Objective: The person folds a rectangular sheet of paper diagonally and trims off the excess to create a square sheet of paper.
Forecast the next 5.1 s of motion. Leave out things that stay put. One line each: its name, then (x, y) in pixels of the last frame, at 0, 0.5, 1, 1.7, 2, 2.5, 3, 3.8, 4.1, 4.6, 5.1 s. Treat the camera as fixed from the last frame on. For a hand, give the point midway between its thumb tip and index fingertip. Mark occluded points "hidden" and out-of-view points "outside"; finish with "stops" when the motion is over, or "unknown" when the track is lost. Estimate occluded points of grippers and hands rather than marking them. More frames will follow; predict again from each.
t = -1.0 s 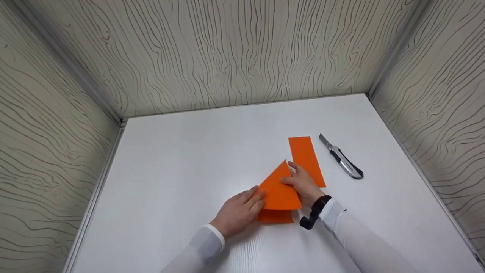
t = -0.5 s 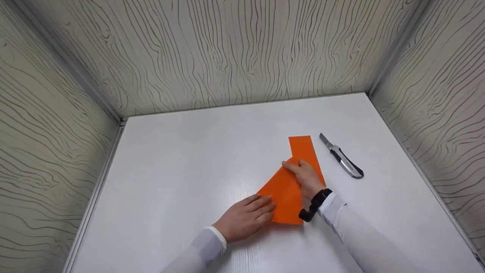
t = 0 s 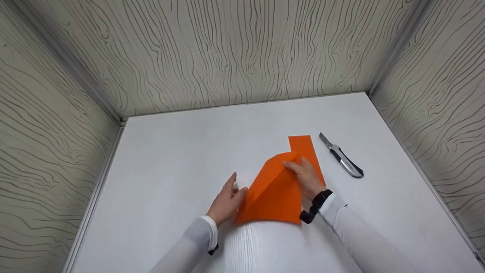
orange square sheet of paper: (271, 190) (267, 186) (253, 174) (255, 169) stops
left hand: (248, 187) (247, 194) (237, 187) (238, 182) (238, 180) (239, 172) (258, 189) (258, 189) (258, 189) (256, 191) (253, 201)
right hand: (291, 166) (290, 163) (287, 168) (281, 173) (281, 170) (281, 169) (282, 169) (258, 185) (258, 184) (270, 164) (272, 162)

